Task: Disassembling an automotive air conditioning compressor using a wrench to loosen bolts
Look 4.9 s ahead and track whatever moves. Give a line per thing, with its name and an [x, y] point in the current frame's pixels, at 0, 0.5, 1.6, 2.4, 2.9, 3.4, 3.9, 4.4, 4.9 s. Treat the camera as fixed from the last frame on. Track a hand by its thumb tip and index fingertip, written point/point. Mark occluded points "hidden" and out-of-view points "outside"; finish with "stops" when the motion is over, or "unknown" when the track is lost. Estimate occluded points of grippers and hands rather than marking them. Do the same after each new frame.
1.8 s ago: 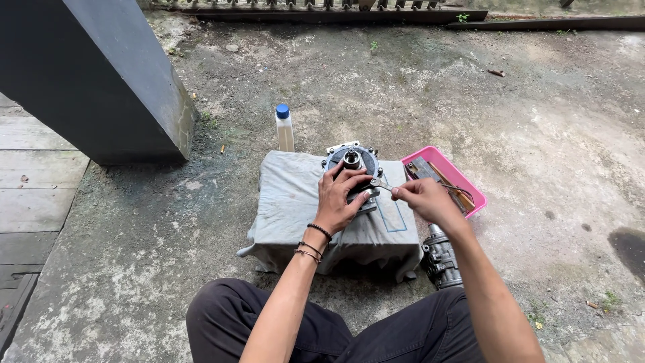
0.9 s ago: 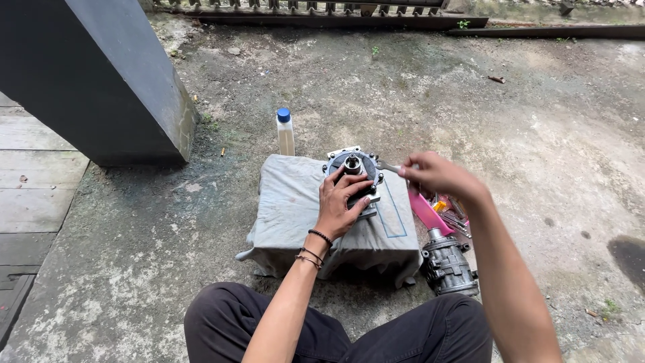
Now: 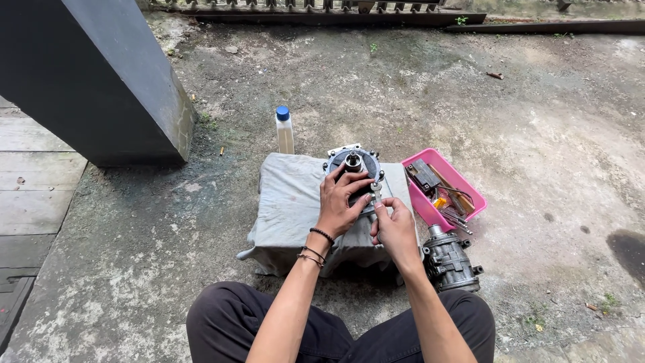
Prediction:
silver open-end wrench: [379, 208] [399, 188] [389, 210] [393, 194] [388, 174] [393, 212] [377, 212] [376, 215] [396, 190]
right hand: [379, 205]/[377, 207] [398, 190]/[397, 191] [389, 206]/[387, 206] [393, 194]/[389, 197] [393, 179]/[393, 181] [393, 213]/[389, 208] [376, 208]/[373, 207] [374, 204]/[372, 204] [395, 194]/[393, 197]

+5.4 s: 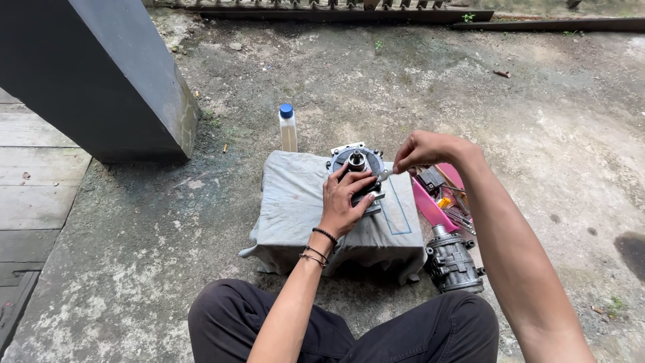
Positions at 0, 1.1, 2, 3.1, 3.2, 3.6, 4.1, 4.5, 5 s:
silver open-end wrench: [399, 169] [374, 214] [405, 173] [398, 196] [401, 190] [396, 175] [396, 207] [380, 215] [396, 205]
right hand: [400, 174]/[398, 174] [374, 201]/[376, 200] [403, 177]/[398, 176] [395, 199]/[391, 204] [399, 193]/[397, 197] [397, 181]/[395, 180] [397, 204]/[391, 200] [379, 208]/[379, 204] [395, 199]/[392, 199]

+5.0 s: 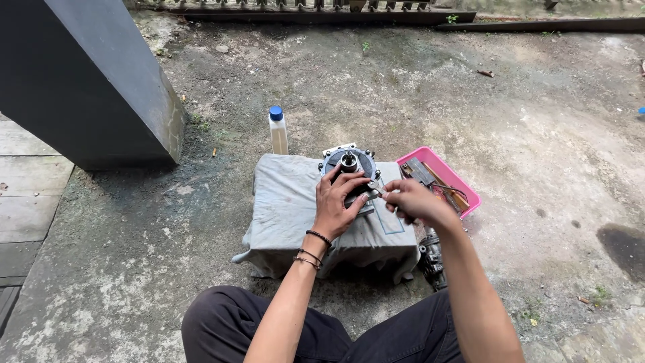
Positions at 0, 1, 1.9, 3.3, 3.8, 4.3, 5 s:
silver open-end wrench: [388, 203] [395, 209] [389, 200] [391, 219] [395, 222] stops
small dark bolt: [371, 183] [370, 186] [370, 184] [371, 186] [371, 186] [380, 177] [400, 190]
right hand: [387, 197]/[384, 197] [390, 211]/[387, 202] [384, 199]/[380, 197] [389, 222]/[388, 215] [393, 213]/[402, 201] [378, 176]/[377, 172] [398, 195]/[399, 189]

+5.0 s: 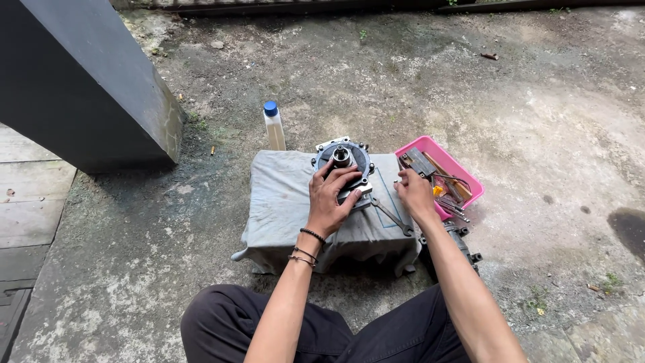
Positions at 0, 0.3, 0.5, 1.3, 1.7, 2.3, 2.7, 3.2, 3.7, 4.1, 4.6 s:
silver open-end wrench: [391, 216] [391, 216] [391, 216] [396, 217] [395, 221] [378, 226] [325, 215] [314, 216] [315, 211] [317, 210] [324, 207]
left hand: [363, 192]/[363, 175] [364, 191]/[365, 173] [364, 191]/[365, 173] [339, 206]/[338, 184] [329, 211]/[320, 182] [324, 203]/[318, 178] [324, 202]/[323, 178] [323, 210]/[329, 182] [324, 204]/[331, 181] [362, 160]/[342, 114] [359, 160]/[356, 141]
right hand: [395, 186]/[396, 179] [389, 187]/[388, 182] [388, 189]/[388, 180] [398, 221]/[402, 222] [400, 233]/[407, 235] [387, 244]/[376, 238] [333, 233]/[329, 229] [322, 229]/[318, 224] [315, 219]/[310, 223] [316, 221]/[310, 222] [315, 225]/[312, 223]

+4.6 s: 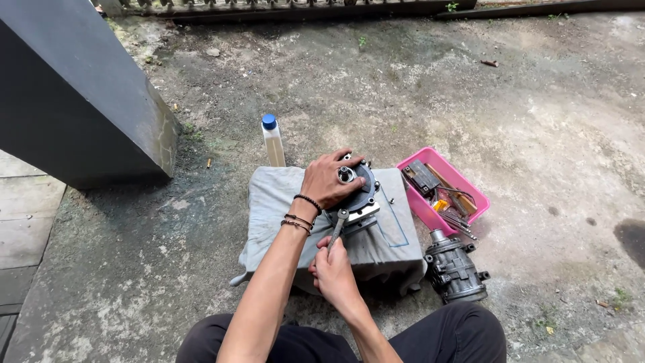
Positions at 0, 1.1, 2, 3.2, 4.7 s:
silver open-end wrench: [334, 239] [381, 252] [328, 240] [376, 227] [322, 227]
right hand: [321, 249]/[318, 247] [378, 260]/[368, 265] [321, 240]/[313, 238] [379, 229]/[375, 235] [318, 226]/[318, 223]

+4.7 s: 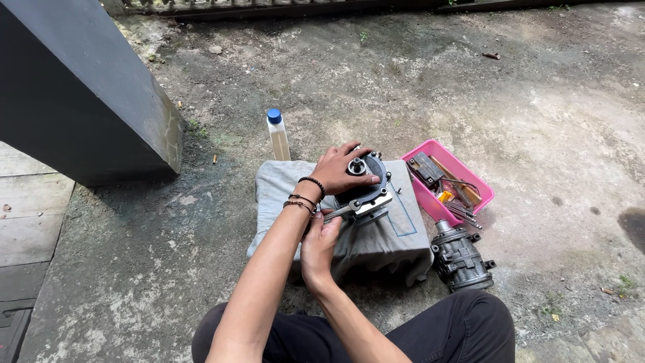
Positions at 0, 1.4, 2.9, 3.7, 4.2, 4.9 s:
silver open-end wrench: [329, 217] [358, 238] [380, 199] [342, 233] [376, 220] [360, 230]
left hand: [376, 179]/[371, 149] [329, 168]/[335, 149] [337, 180]/[332, 161] stops
right hand: [325, 215]/[324, 213] [357, 241]/[353, 239] [382, 202]/[375, 199] [340, 228]/[342, 223] [372, 215]/[368, 214] [356, 231]/[354, 223]

